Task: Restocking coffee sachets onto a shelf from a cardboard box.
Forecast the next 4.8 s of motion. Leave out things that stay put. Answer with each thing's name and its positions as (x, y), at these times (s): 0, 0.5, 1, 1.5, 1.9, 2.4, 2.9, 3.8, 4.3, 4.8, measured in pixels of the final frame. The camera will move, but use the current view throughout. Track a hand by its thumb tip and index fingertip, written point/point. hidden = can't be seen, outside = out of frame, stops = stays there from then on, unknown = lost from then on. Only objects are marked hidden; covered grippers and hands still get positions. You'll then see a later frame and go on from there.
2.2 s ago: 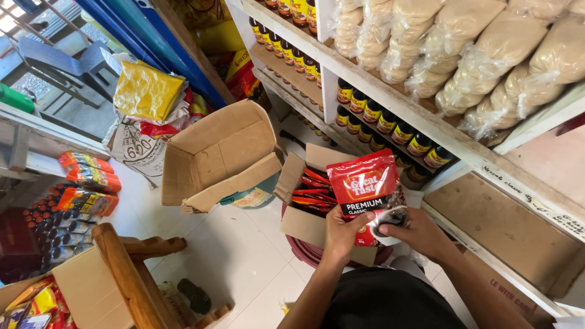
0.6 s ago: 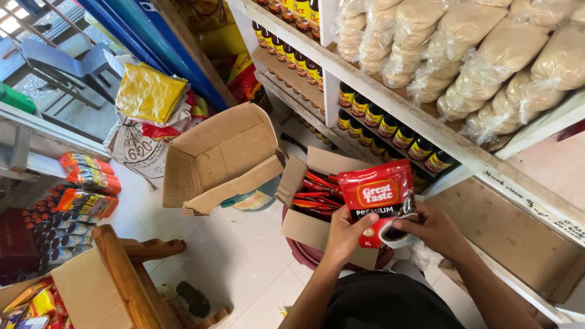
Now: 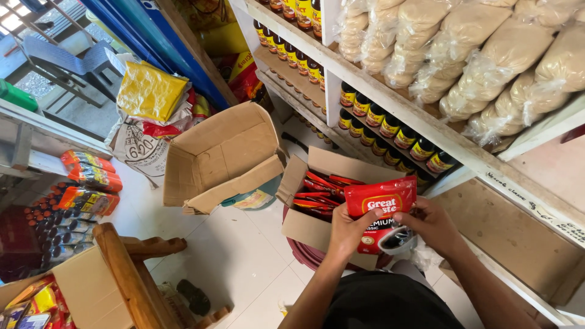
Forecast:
red Great Taste coffee sachet: (383, 216) (385, 226) (389, 218) (389, 210) (386, 198) (389, 193) (414, 190) (561, 153) outside outside
left hand: (385, 212)/(377, 205) (379, 207)/(377, 205) (389, 217)/(385, 214) (385, 213)/(383, 218) (395, 223)/(385, 219) (396, 233)/(386, 225) (420, 212)/(415, 206) (546, 187)/(543, 180) outside (564, 152)/(564, 129)
right hand: (392, 221)/(395, 215) (398, 211)/(396, 208) (400, 210)/(405, 218) (397, 218)/(404, 221) (392, 225)/(396, 225) (401, 235)/(405, 226) (434, 230)/(440, 225) (565, 186)/outside (573, 157)/outside (569, 145)/outside

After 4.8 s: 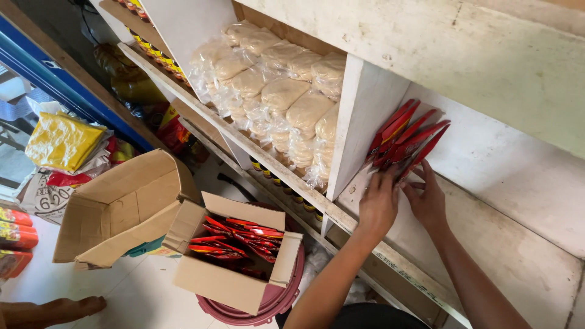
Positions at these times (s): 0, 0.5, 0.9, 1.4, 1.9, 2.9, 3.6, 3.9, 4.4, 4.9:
red Great Taste coffee sachet: (422, 154) (420, 150) (423, 142) (427, 142) (428, 142) hidden hidden hidden hidden hidden
red Great Taste coffee sachet: hidden hidden hidden hidden hidden hidden hidden (243, 243) (247, 249) (252, 252)
left hand: (397, 189)/(395, 170) (392, 189)/(383, 181) (398, 184)/(386, 180) (400, 185)/(388, 184) (403, 181)/(392, 182) (232, 248)/(235, 238) (231, 237)/(232, 233) (232, 265)/(231, 263) (223, 249)/(232, 233) (236, 233)/(241, 231)
right hand: (399, 184)/(422, 159) (403, 180)/(425, 156) (408, 175)/(427, 150) (406, 172)/(424, 147) (407, 175)/(427, 153) (252, 273)/(250, 259) (255, 277)/(258, 268) (269, 242)/(252, 246) (258, 268)/(258, 258) (264, 264)/(263, 263)

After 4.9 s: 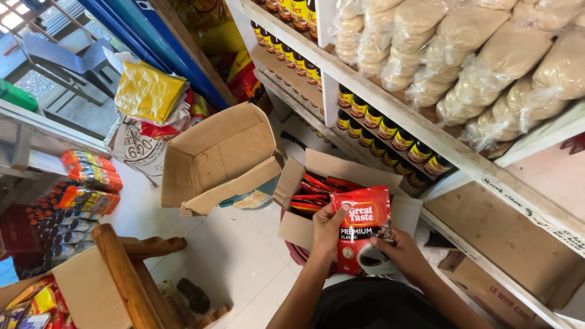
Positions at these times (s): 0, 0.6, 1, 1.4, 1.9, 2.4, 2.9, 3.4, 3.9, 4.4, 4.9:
red Great Taste coffee sachet: (363, 229) (377, 236) (372, 237) (378, 232) (382, 221) (367, 204) (376, 201) (375, 211) (387, 219) (392, 213) (410, 221)
left hand: (346, 208)/(350, 206) (358, 202)/(363, 212) (364, 200)/(371, 210) (364, 204)/(369, 221) (380, 223)/(375, 227) (370, 213)/(363, 212) (381, 233)/(371, 224) (371, 212)/(367, 211) (380, 214)/(376, 209) (378, 224)/(383, 217) (401, 243)/(404, 231)
right hand: (376, 242)/(371, 240) (380, 210)/(380, 212) (390, 204)/(387, 211) (399, 197)/(393, 205) (405, 191)/(394, 199) (378, 231)/(381, 229) (384, 232)/(389, 226) (388, 237)/(389, 233) (397, 227)/(399, 230) (406, 231)/(401, 226) (433, 240)/(424, 231)

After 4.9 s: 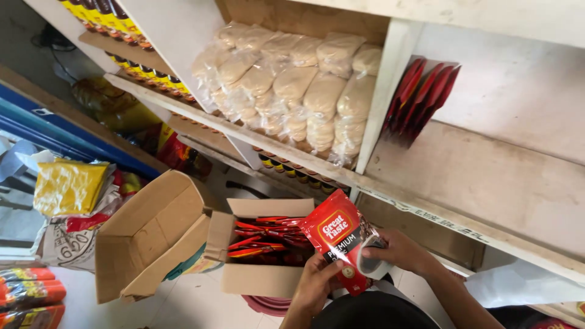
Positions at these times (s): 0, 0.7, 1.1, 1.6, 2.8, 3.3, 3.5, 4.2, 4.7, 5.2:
red Great Taste coffee sachet: (345, 241) (456, 153) (459, 125) (437, 121) (442, 115) (451, 113) (452, 110) hidden hidden hidden
left hand: (340, 266)/(342, 252) (454, 183)/(445, 166) (445, 158)/(445, 138) (432, 167)/(424, 156) (430, 157)/(422, 157) (433, 157)/(425, 159) (434, 157)/(426, 160) (345, 247)/(345, 239) (295, 254)/(299, 240) (310, 266)/(302, 265)
right hand: (367, 255)/(360, 247) (456, 178)/(465, 151) (447, 152)/(459, 124) (440, 150)/(449, 127) (438, 147)/(444, 121) (440, 148)/(452, 117) (441, 150)/(452, 118) (373, 235)/(364, 228) (338, 276)/(329, 260) (330, 247)/(333, 224)

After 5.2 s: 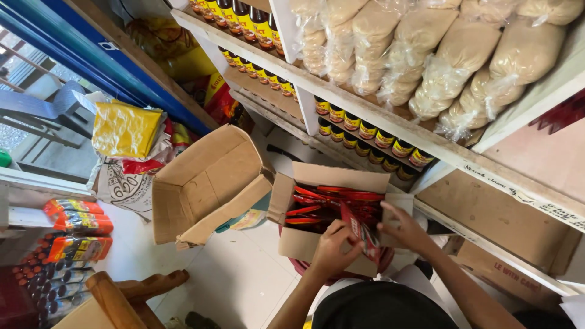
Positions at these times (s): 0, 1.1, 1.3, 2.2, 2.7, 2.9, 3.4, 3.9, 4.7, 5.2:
red Great Taste coffee sachet: (361, 232) (361, 225) (365, 225) (377, 225) (399, 237) (399, 231) (372, 212) (368, 220) (395, 237) (405, 214)
left hand: (361, 245)/(352, 243) (360, 237)/(360, 231) (359, 234)/(366, 229) (379, 245)/(378, 235) (392, 263)/(392, 252) (387, 253)/(387, 247) (373, 238)/(371, 232) (361, 215)/(360, 214) (390, 227)/(387, 228) (401, 233)/(404, 228)
right hand: (380, 227)/(382, 203) (377, 244)/(378, 239) (385, 246)/(382, 237) (399, 228)/(395, 230) (417, 208)/(411, 207) (425, 203)/(417, 204) (390, 235)/(384, 227) (387, 244)/(388, 242) (400, 212)/(403, 216) (422, 226)/(417, 224)

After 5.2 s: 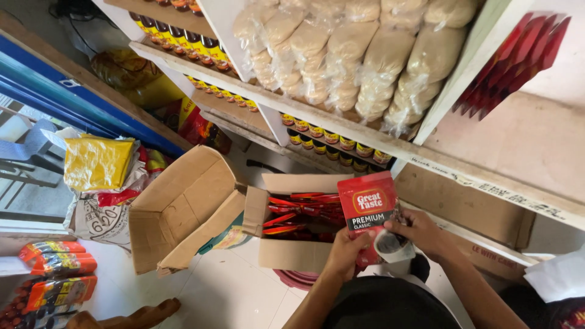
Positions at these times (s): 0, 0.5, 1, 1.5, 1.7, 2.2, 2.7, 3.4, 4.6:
red Great Taste coffee sachet: (373, 218) (409, 212) (504, 127) (514, 107) (512, 105) (511, 104) (511, 96) (522, 88) (527, 87)
left hand: (370, 235)/(373, 231) (405, 236)/(408, 228) (511, 155)/(495, 151) (514, 139)/(502, 123) (505, 138)/(495, 122) (492, 148)/(485, 144) (498, 142)/(479, 141) (502, 140)/(479, 138) (501, 141)/(486, 139)
right hand: (389, 227)/(386, 225) (439, 226)/(425, 214) (511, 148)/(512, 136) (510, 124)/(503, 110) (510, 122)/(508, 106) (512, 123)/(517, 99) (514, 118)/(520, 90) (519, 126)/(529, 89) (510, 130)/(526, 91)

